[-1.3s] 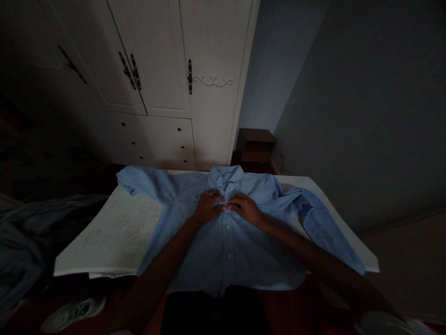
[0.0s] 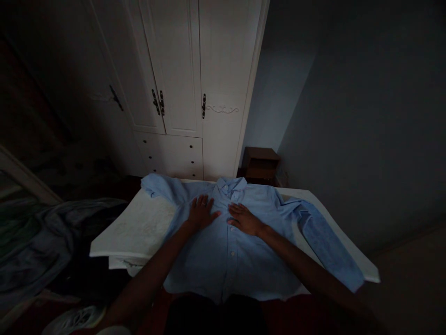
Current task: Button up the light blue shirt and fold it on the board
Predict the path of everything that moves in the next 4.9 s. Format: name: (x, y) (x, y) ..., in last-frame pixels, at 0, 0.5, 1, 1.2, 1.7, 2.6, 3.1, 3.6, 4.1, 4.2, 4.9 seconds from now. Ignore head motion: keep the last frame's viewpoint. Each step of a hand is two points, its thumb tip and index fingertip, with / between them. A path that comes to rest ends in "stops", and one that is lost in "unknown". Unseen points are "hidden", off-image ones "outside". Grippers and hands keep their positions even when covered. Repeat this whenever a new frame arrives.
left hand: (219, 213)/(213, 199) (219, 203)/(216, 201) (225, 194)/(230, 191) (228, 184)/(230, 183) (232, 184)/(232, 179) (230, 195)/(233, 196) stops
right hand: (228, 222)/(225, 212) (239, 205)/(232, 199) (238, 189)/(230, 185) (237, 190)/(232, 187) (239, 187)/(232, 183) (235, 196)/(234, 198) stops

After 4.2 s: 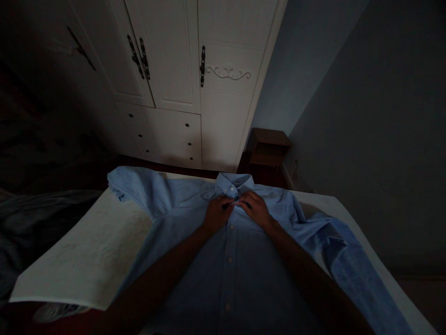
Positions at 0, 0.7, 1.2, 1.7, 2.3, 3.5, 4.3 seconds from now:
left hand: (233, 205)/(236, 202) (232, 204)/(236, 204) (231, 203)/(236, 201) (231, 204)/(236, 203) (232, 205)/(232, 205) (229, 203)/(230, 205) (226, 200)/(226, 193)
right hand: (237, 203)/(238, 204) (236, 202)/(237, 204) (238, 202)/(236, 204) (234, 206)/(235, 206) (236, 204)/(237, 206) (236, 205)/(236, 206) (242, 201)/(242, 196)

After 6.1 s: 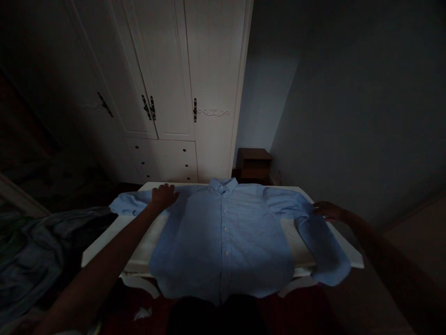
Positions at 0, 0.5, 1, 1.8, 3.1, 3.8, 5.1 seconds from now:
left hand: (179, 192)/(172, 189) (212, 209)/(208, 198) (212, 208)/(208, 198) (213, 190)/(218, 183) (221, 187)/(224, 187) (221, 189)/(224, 190) (221, 188)/(225, 185)

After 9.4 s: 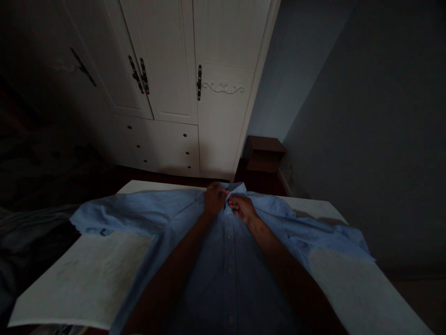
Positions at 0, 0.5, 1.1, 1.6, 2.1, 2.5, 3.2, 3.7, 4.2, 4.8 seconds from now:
left hand: (226, 191)/(227, 193) (225, 195)/(230, 192) (224, 198)/(230, 196) (224, 196)/(227, 196) (220, 200)/(228, 196) (223, 192)/(226, 194) (219, 192)/(223, 190) (222, 188)/(223, 183) (228, 193)/(229, 192) (215, 188)/(216, 183)
right hand: (229, 198)/(230, 200) (228, 200)/(227, 201) (227, 202)/(226, 194) (228, 198)/(227, 198) (229, 197)/(227, 197) (230, 194)/(226, 195) (233, 191)/(228, 191) (231, 192)/(228, 192) (237, 189)/(235, 185) (243, 188)/(245, 181)

